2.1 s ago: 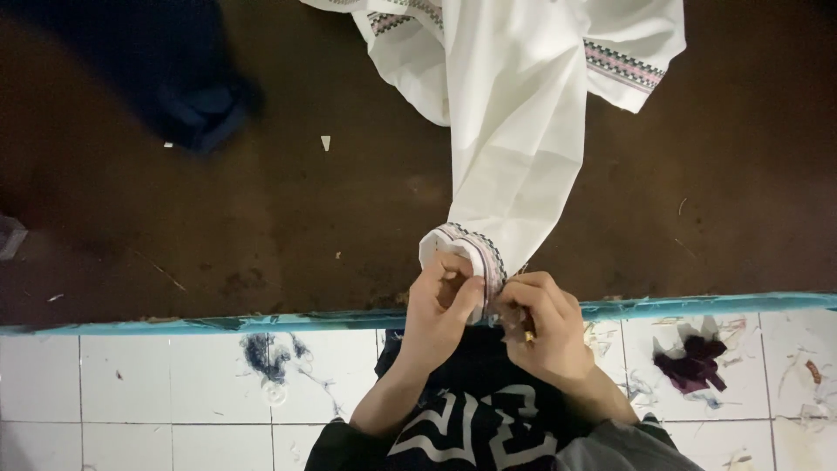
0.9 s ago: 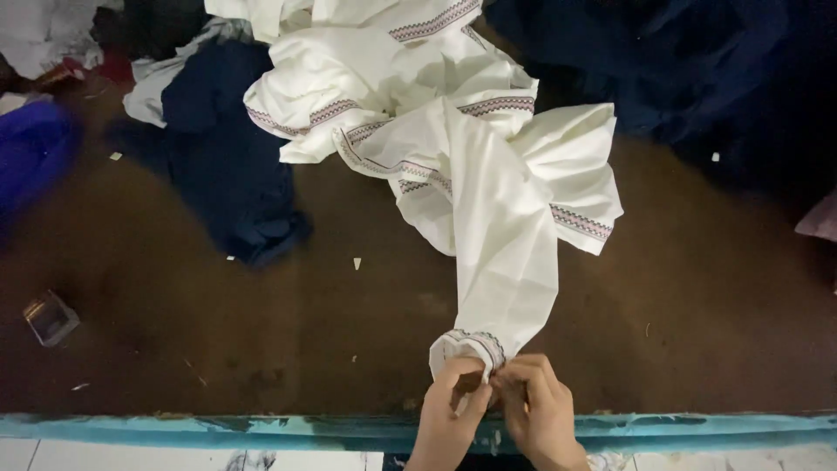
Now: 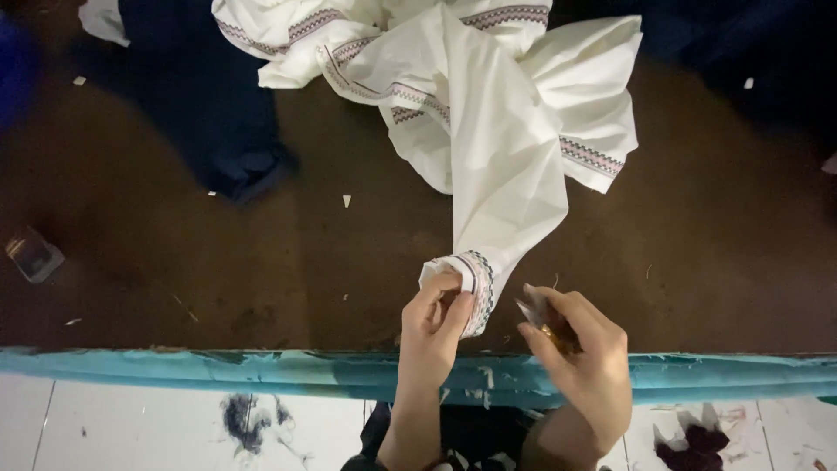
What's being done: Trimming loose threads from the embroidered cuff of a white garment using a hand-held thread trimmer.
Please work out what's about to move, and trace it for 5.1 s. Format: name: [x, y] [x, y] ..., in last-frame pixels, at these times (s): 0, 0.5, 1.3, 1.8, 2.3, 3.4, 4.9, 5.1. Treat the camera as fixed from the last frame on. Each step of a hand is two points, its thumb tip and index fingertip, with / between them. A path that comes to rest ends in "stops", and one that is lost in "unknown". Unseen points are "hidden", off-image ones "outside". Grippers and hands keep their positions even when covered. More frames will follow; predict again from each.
white garment with embroidered trim: [484, 105] [509, 119] [497, 125] [495, 127] [498, 128] stops
metal thread trimmer: [547, 322] [518, 309] [527, 291] [519, 288] [518, 285] [513, 291] [531, 294] [524, 294]
left hand: [468, 295]/[475, 290] [476, 300]/[483, 303] [461, 293]/[471, 279] [467, 287]/[471, 277] [466, 275]/[475, 269] [472, 281]/[478, 284] [476, 281]/[485, 282] [475, 281]/[479, 289]
right hand: [524, 324]/[531, 294] [504, 325]/[516, 289] [513, 302]/[528, 274] [503, 298]/[516, 273] [507, 294]/[519, 272] [503, 301]/[512, 285] [516, 301]/[534, 282] [511, 311]/[527, 282]

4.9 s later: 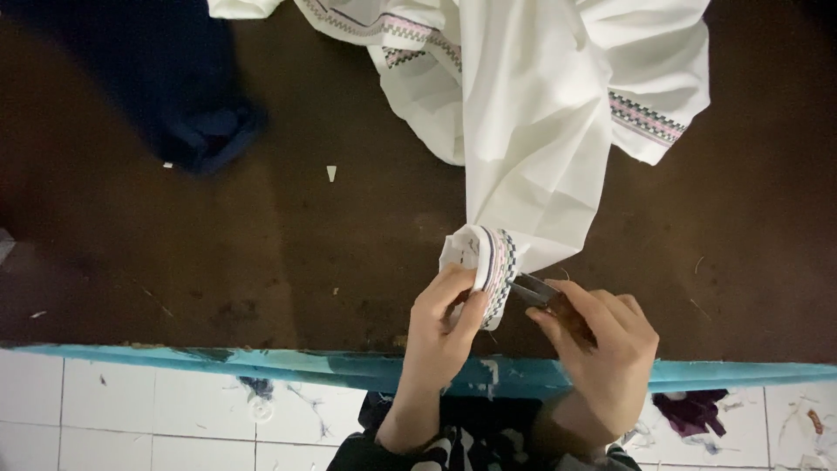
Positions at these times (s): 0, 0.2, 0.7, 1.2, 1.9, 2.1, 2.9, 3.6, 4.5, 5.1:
metal thread trimmer: [549, 302] [542, 303] [564, 327] [554, 328] [540, 309] [529, 308] [532, 309] [536, 341] [534, 319] [531, 316]
left hand: [485, 293]/[495, 291] [483, 294]/[487, 301] [497, 297]/[497, 309] [507, 298]/[502, 303] [465, 275]/[475, 288] [467, 278]/[480, 290] [473, 286]/[483, 290] [482, 292]/[488, 300] [482, 298]/[492, 302] [483, 296]/[485, 320]
right hand: [530, 309]/[554, 287] [524, 323]/[545, 288] [526, 300]/[539, 287] [535, 305]/[532, 309] [520, 318]/[536, 292] [512, 322]/[525, 301] [520, 313]/[534, 309] [516, 351]/[532, 332] [521, 329]/[538, 321] [517, 324]/[537, 311]

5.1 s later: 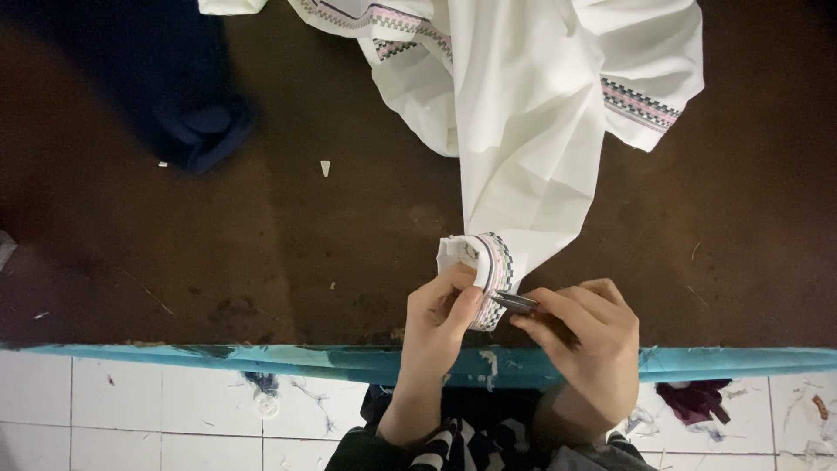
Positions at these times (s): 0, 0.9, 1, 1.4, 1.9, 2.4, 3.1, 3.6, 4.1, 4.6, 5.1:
metal thread trimmer: [526, 306] [538, 318] [540, 318] [529, 314] [533, 315] [525, 315] [561, 337] [552, 332] [557, 366] [540, 313] [537, 315]
left hand: [477, 287]/[479, 311] [474, 281]/[466, 306] [473, 283]/[464, 304] [478, 292]/[476, 308] [479, 292]/[479, 307] [488, 299]/[488, 315] [497, 300]/[492, 313] [503, 292]/[494, 311] [470, 278]/[473, 289] [482, 289]/[488, 297] [482, 288]/[485, 307]
right hand: [512, 314]/[532, 301] [521, 332]/[538, 318] [528, 330]/[541, 310] [515, 325]/[527, 312] [517, 327]/[532, 311] [513, 328]/[530, 312] [504, 340]/[533, 290] [535, 305]/[532, 305] [529, 400]/[526, 339] [522, 318]/[538, 296] [517, 316]/[539, 302]

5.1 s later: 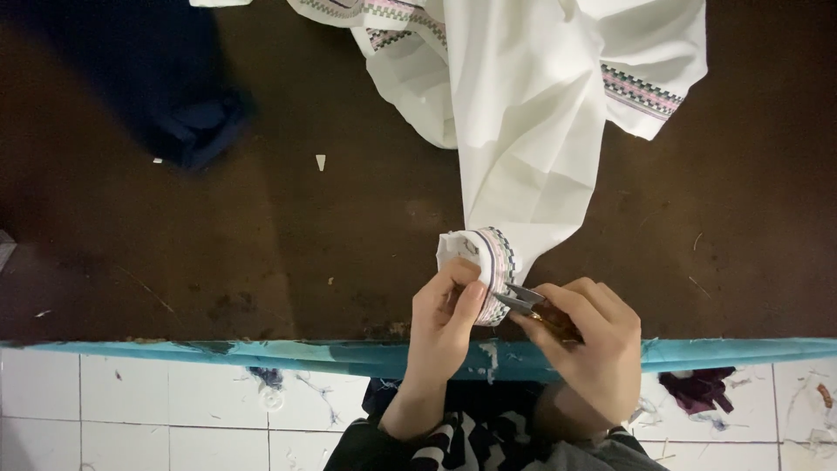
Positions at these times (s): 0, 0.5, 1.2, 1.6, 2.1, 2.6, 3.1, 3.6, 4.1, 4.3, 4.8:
metal thread trimmer: [535, 309] [531, 314] [539, 310] [545, 301] [541, 308] [527, 335] [529, 308] stops
left hand: [478, 283]/[482, 302] [478, 281]/[477, 301] [474, 279]/[471, 308] [487, 291]/[493, 307] [493, 296]/[492, 314] [491, 289]/[483, 315] [495, 293]/[493, 313] [496, 296]/[494, 314] [491, 295]/[491, 311] [486, 291]/[485, 309] [490, 296]/[494, 307]
right hand: [515, 311]/[536, 296] [509, 315]/[530, 308] [528, 331]/[541, 313] [537, 306]/[550, 304] [529, 319]/[546, 309] [511, 341]/[522, 324] [513, 326]/[533, 300] [517, 326]/[536, 299] [520, 317]/[537, 307] [518, 323]/[539, 308] [513, 316]/[537, 309]

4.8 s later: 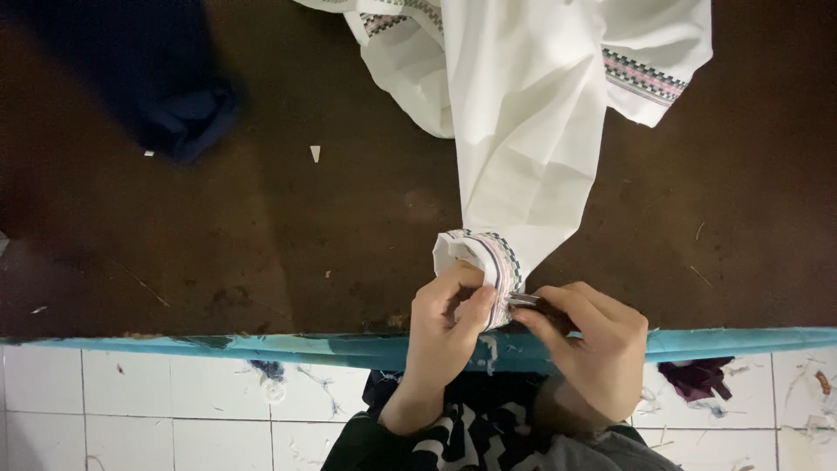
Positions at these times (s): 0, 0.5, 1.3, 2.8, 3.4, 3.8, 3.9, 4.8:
metal thread trimmer: [534, 304] [538, 314] [543, 310] [537, 310] [542, 293] [521, 318] [515, 315] [536, 311]
left hand: [488, 290]/[493, 300] [485, 280]/[486, 299] [497, 283]/[499, 281] [491, 297]/[490, 287] [464, 283]/[472, 276] [467, 293]/[473, 302] [469, 295]/[474, 303] [481, 297]/[485, 308]
right hand: [512, 309]/[537, 301] [515, 334]/[536, 302] [519, 285]/[526, 287] [509, 289]/[512, 296] [503, 300]/[530, 261] [498, 331]/[507, 315] [496, 330]/[504, 317] [504, 332]/[526, 269]

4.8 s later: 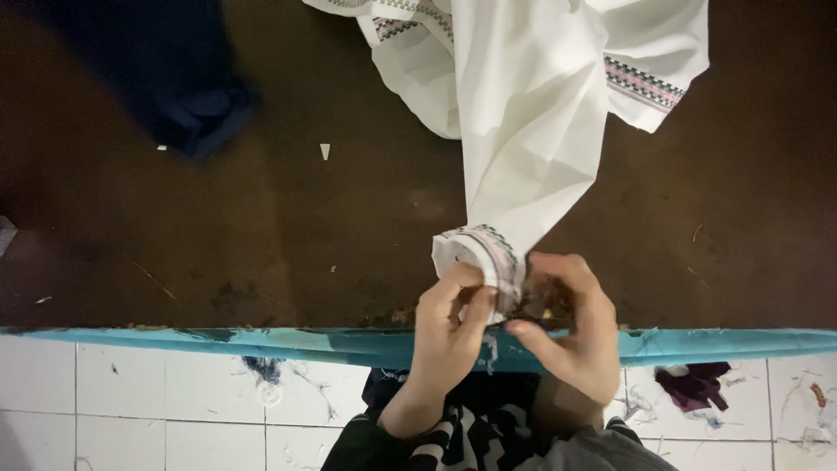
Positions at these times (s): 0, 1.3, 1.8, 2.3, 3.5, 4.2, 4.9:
metal thread trimmer: [541, 304] [543, 317] [536, 308] [556, 296] [521, 311] [518, 309] [553, 306]
left hand: [488, 289]/[491, 300] [446, 263]/[452, 260] [446, 267]/[451, 258] [480, 278]/[477, 258] [490, 296]/[495, 282] [488, 295]/[496, 285] [487, 291]/[490, 276]
right hand: [509, 324]/[531, 264] [513, 312]/[526, 319] [502, 299]/[504, 296] [509, 285]/[497, 294] [506, 320]/[514, 312] [505, 321]/[514, 312] [516, 310]/[525, 272]

